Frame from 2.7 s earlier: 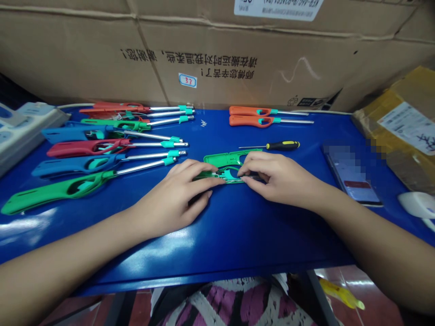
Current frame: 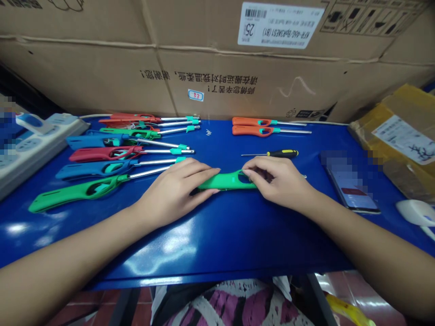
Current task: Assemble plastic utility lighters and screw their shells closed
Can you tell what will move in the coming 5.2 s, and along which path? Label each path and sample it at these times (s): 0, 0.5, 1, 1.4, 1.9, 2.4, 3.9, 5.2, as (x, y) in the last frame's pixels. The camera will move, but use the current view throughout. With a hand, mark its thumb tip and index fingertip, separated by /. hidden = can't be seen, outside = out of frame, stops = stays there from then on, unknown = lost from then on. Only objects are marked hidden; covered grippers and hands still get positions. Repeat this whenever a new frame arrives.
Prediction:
green utility lighter body with metal nozzle: (231, 187) (230, 188) (230, 188) (230, 188) (230, 189) (229, 188) (228, 192) (223, 174)
green plastic shell half: (227, 181) (227, 182) (227, 182) (227, 183) (227, 184) (227, 183) (227, 188) (220, 169)
left hand: (216, 191)/(221, 172) (217, 192)/(219, 180) (217, 191)/(220, 177) (218, 192)/(221, 178) (219, 194)/(221, 179) (217, 192)/(219, 178) (222, 197)/(223, 188) (215, 179)/(218, 168)
right hand: (247, 172)/(244, 175) (243, 190)/(237, 177) (243, 189)/(239, 179) (243, 189)/(241, 179) (242, 189)/(242, 180) (242, 188)/(239, 181) (236, 195)/(229, 191) (236, 180)/(225, 166)

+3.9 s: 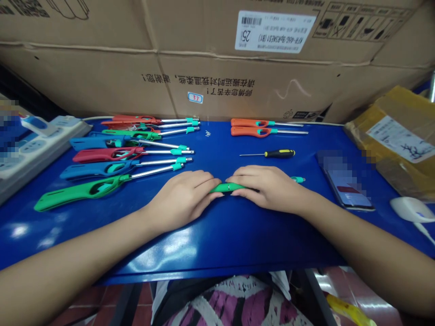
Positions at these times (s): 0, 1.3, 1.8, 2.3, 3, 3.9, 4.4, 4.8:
green utility lighter body with metal nozzle: (227, 190) (222, 173) (226, 174) (225, 178) (220, 168) (220, 180) (223, 187) (222, 189)
green plastic shell half: (226, 187) (219, 169) (223, 170) (222, 176) (213, 167) (213, 178) (216, 185) (215, 187)
left hand: (221, 195)/(222, 187) (214, 177)/(217, 167) (215, 179)/(217, 167) (217, 186)/(223, 177) (212, 174)/(213, 169) (218, 185)/(217, 179) (219, 194)/(226, 187) (217, 196)/(224, 188)
right hand: (234, 193)/(228, 189) (234, 179)/(224, 165) (238, 180)/(231, 163) (242, 182)/(236, 171) (271, 166)/(268, 167) (247, 183)/(244, 182) (248, 189)/(252, 194) (250, 189)/(251, 194)

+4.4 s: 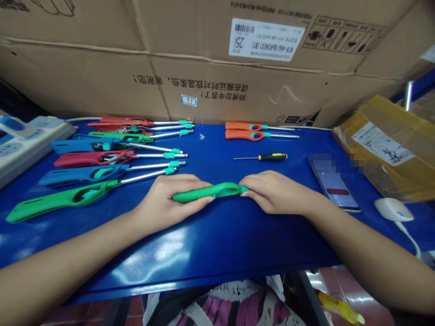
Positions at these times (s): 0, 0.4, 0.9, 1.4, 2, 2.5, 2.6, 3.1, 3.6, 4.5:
green utility lighter body with metal nozzle: (217, 192) (216, 194) (216, 186) (221, 189) (228, 177) (228, 180) (229, 180) (226, 183) (231, 180) (228, 186)
green plastic shell half: (210, 190) (209, 192) (209, 185) (215, 188) (223, 177) (224, 181) (225, 181) (223, 185) (227, 184) (225, 188)
left hand: (213, 200)/(220, 192) (211, 202)/(218, 193) (214, 193)/(213, 187) (212, 196)/(222, 187) (210, 185)/(213, 169) (211, 186)/(210, 172) (211, 186)/(210, 172) (213, 187)/(214, 181) (210, 187)/(210, 172) (213, 192)/(220, 183)
right hand: (242, 193)/(246, 198) (244, 194)/(246, 198) (243, 189)/(242, 190) (240, 189)/(235, 186) (237, 190)/(239, 176) (240, 184)/(242, 184) (241, 183)/(244, 184) (239, 187)/(234, 186) (242, 177)/(245, 181) (234, 194)/(223, 179)

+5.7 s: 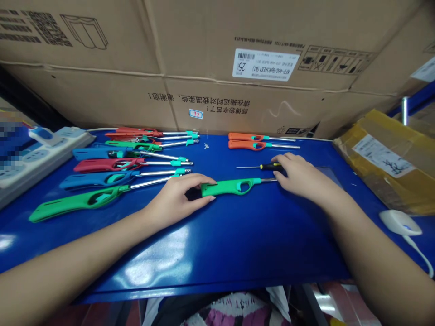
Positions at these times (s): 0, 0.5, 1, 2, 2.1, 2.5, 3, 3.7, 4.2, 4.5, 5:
green utility lighter body with metal nozzle: (235, 187) (234, 195) (238, 201) (249, 211) stops
green plastic shell half: (230, 192) (230, 199) (233, 204) (244, 216) stops
black and yellow screwdriver: (268, 167) (242, 168) (232, 161) (254, 164) (254, 165) (250, 173) (248, 173) (250, 174) (248, 175) (253, 172) (248, 179)
small metal screw: hidden hidden (203, 148) (215, 179) (215, 179) (211, 187) (209, 185) (210, 189) (211, 189) (213, 198) (210, 202)
left hand: (214, 198)/(216, 185) (213, 204)/(216, 191) (214, 208)/(221, 194) (222, 218)/(229, 202) (219, 206)/(222, 197) (209, 194)/(212, 190) (209, 193)/(216, 184) (212, 193)/(215, 190) (212, 192)/(215, 191) (214, 199)/(209, 201) (215, 205)/(210, 207)
right hand: (276, 171)/(272, 164) (245, 172)/(245, 170) (232, 166)/(232, 164) (260, 151)/(262, 164) (261, 151)/(262, 164) (252, 158)/(251, 168) (252, 158)/(248, 167) (254, 157)/(251, 168) (252, 158)/(250, 169) (259, 152)/(257, 165) (253, 159)/(252, 171)

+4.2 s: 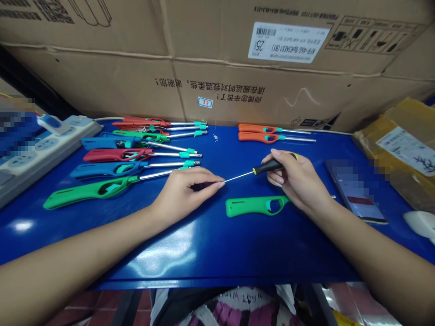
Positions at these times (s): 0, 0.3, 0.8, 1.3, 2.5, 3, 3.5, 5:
black and yellow screwdriver: (263, 168) (269, 165) (264, 172) (263, 173) (263, 169) (265, 174) (263, 174) (259, 188)
small metal screw: (224, 182) (225, 192) (223, 196) (222, 195) (222, 189) (223, 190) (224, 191) (222, 211)
left hand: (223, 185)/(226, 184) (226, 192)/(220, 194) (227, 199)/(221, 201) (225, 197)/(220, 201) (224, 193)/(221, 193) (225, 195)/(222, 194) (227, 198)/(225, 194) (234, 220)/(240, 203)
right hand: (269, 150)/(265, 162) (277, 143)/(273, 157) (271, 151)/(268, 164) (269, 151)/(269, 163) (278, 161)/(273, 156) (281, 169)/(272, 154) (273, 167)/(267, 155) (263, 168)/(270, 168)

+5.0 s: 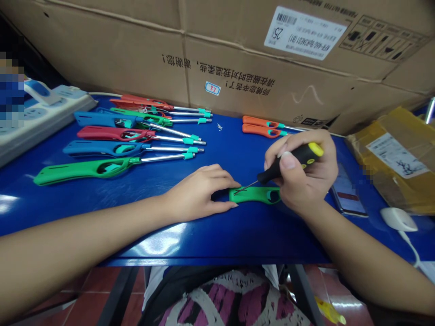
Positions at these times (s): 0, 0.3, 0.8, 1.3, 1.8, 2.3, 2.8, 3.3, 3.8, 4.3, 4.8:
right hand: (281, 153)/(285, 154) (280, 152)/(285, 154) (264, 157)/(273, 155) (262, 167)/(269, 136) (258, 183)/(267, 151) (273, 175)/(268, 141) (271, 174)/(262, 145) (258, 174)/(261, 148) (267, 181)/(262, 160) (288, 175)/(262, 152) (273, 179)/(255, 156)

